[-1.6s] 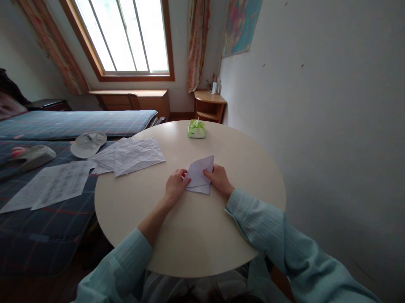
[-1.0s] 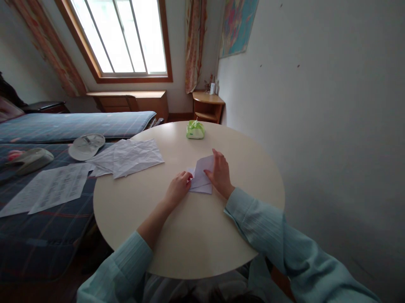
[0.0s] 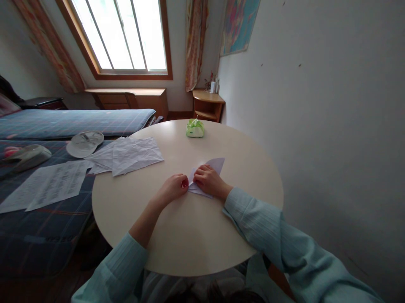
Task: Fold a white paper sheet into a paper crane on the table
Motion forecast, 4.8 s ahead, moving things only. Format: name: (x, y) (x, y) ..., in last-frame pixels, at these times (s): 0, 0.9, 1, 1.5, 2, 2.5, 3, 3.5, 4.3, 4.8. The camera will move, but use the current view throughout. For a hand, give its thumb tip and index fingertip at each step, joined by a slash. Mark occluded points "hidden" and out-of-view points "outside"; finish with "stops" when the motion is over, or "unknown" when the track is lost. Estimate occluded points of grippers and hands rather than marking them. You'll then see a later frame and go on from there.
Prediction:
folded white origami paper: (206, 177) (204, 174) (204, 174) (204, 174) (203, 174) (202, 177) (201, 176) (199, 175) (200, 176) (194, 182)
left hand: (185, 187)/(187, 189) (189, 196)/(189, 193) (189, 196)/(188, 194) (188, 187)/(191, 188) (188, 188)/(192, 189) (188, 188)/(192, 189) (187, 189)/(199, 190) (190, 191)/(201, 188) (192, 186)/(199, 185) (190, 182)/(188, 181)
right hand: (195, 181)/(195, 183) (195, 182)/(195, 185) (196, 182)/(195, 185) (195, 182)/(194, 186) (195, 182)/(195, 185) (199, 179)/(199, 183) (197, 180)/(198, 182) (198, 175)/(197, 177) (200, 176)/(201, 177) (194, 182)/(195, 182)

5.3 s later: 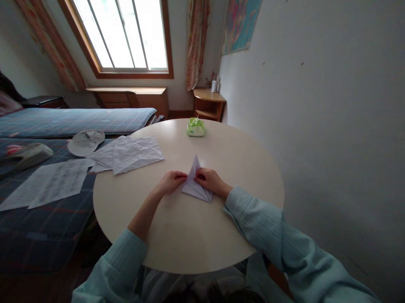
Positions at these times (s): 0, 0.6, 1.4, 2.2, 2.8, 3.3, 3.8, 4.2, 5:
right hand: (196, 180)/(197, 180) (196, 182)/(196, 180) (197, 178)/(197, 177) (197, 177)/(198, 178) (201, 166)/(206, 171) (202, 165)/(204, 171) (195, 178)/(195, 178) (195, 178)/(197, 179) (192, 182)/(193, 172)

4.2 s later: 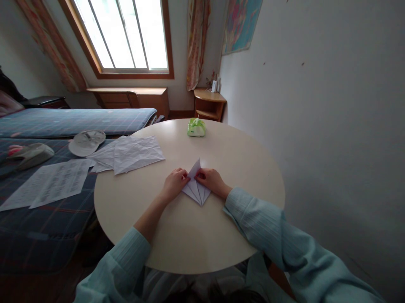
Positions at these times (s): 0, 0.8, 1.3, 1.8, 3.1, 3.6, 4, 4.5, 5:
folded white origami paper: (197, 183) (197, 189) (196, 192) (196, 198) (193, 183) (194, 183) (193, 182) (192, 180) (193, 176)
left hand: (189, 178)/(188, 180) (192, 181)/(191, 180) (193, 176)/(193, 178) (191, 170)/(191, 170) (186, 179)/(183, 175) (187, 177)/(189, 173) (193, 184)/(191, 171) (191, 182)/(189, 171) (194, 182)/(193, 171)
right hand: (195, 178)/(198, 179) (193, 181)/(193, 172) (193, 186)/(192, 176) (192, 191)/(189, 180) (198, 177)/(196, 169) (198, 175)/(196, 173) (195, 177)/(191, 171) (194, 180)/(193, 168) (199, 174)/(200, 162)

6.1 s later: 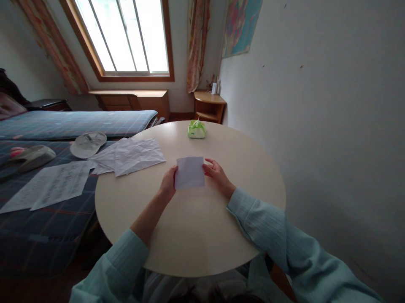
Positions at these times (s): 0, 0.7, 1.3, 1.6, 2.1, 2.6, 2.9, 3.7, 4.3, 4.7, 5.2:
folded white origami paper: (190, 173) (199, 178) (192, 176) (191, 175) (192, 175) (193, 172) (193, 172) (192, 172) (196, 169) (198, 170) (200, 170)
left hand: (178, 166)/(185, 167) (195, 184)/(202, 177) (195, 198)/(194, 173) (194, 196)/(195, 174) (189, 174)/(191, 177) (197, 183)/(196, 190) (201, 184)/(201, 175) (205, 187)/(204, 175) (205, 184)/(200, 171) (209, 184)/(200, 171) (210, 183)/(199, 165)
right hand: (203, 165)/(204, 160) (204, 174)/(205, 162) (196, 182)/(192, 174) (195, 182)/(191, 174) (194, 185)/(191, 175) (200, 173)/(193, 173) (201, 173)/(193, 172) (204, 177)/(199, 176) (206, 171)/(206, 169) (205, 170)/(209, 167) (205, 170)/(212, 170)

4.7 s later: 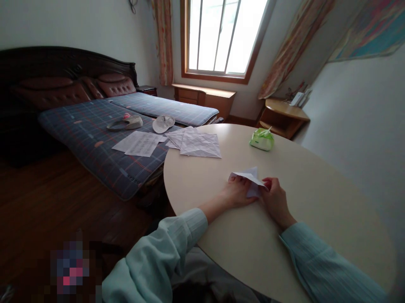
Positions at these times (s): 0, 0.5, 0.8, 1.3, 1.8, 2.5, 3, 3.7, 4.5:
left hand: (258, 199)/(252, 182) (261, 199)/(253, 176) (261, 198)/(253, 175) (262, 199)/(254, 175) (261, 198)/(250, 186) (244, 187)/(250, 185) (240, 189)/(249, 179) (246, 198)/(254, 191) (244, 200)/(251, 193)
right hand: (260, 184)/(264, 182) (260, 183)/(269, 187) (257, 185)/(267, 191) (258, 186)/(266, 192) (259, 184)/(267, 189) (258, 183)/(265, 188) (263, 189)/(249, 184) (259, 186)/(256, 186) (259, 192)/(257, 190)

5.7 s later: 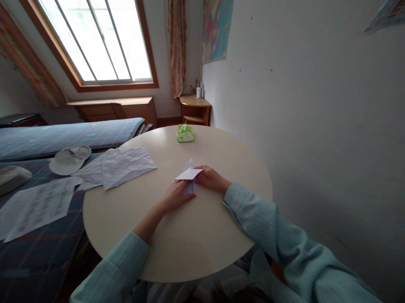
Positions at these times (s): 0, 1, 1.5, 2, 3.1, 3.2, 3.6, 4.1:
left hand: (193, 195)/(192, 180) (194, 196)/(194, 182) (193, 192)/(193, 185) (193, 192)/(195, 185) (195, 195)/(194, 185) (195, 195)/(193, 185) (196, 195)/(197, 188) (197, 198)/(200, 193)

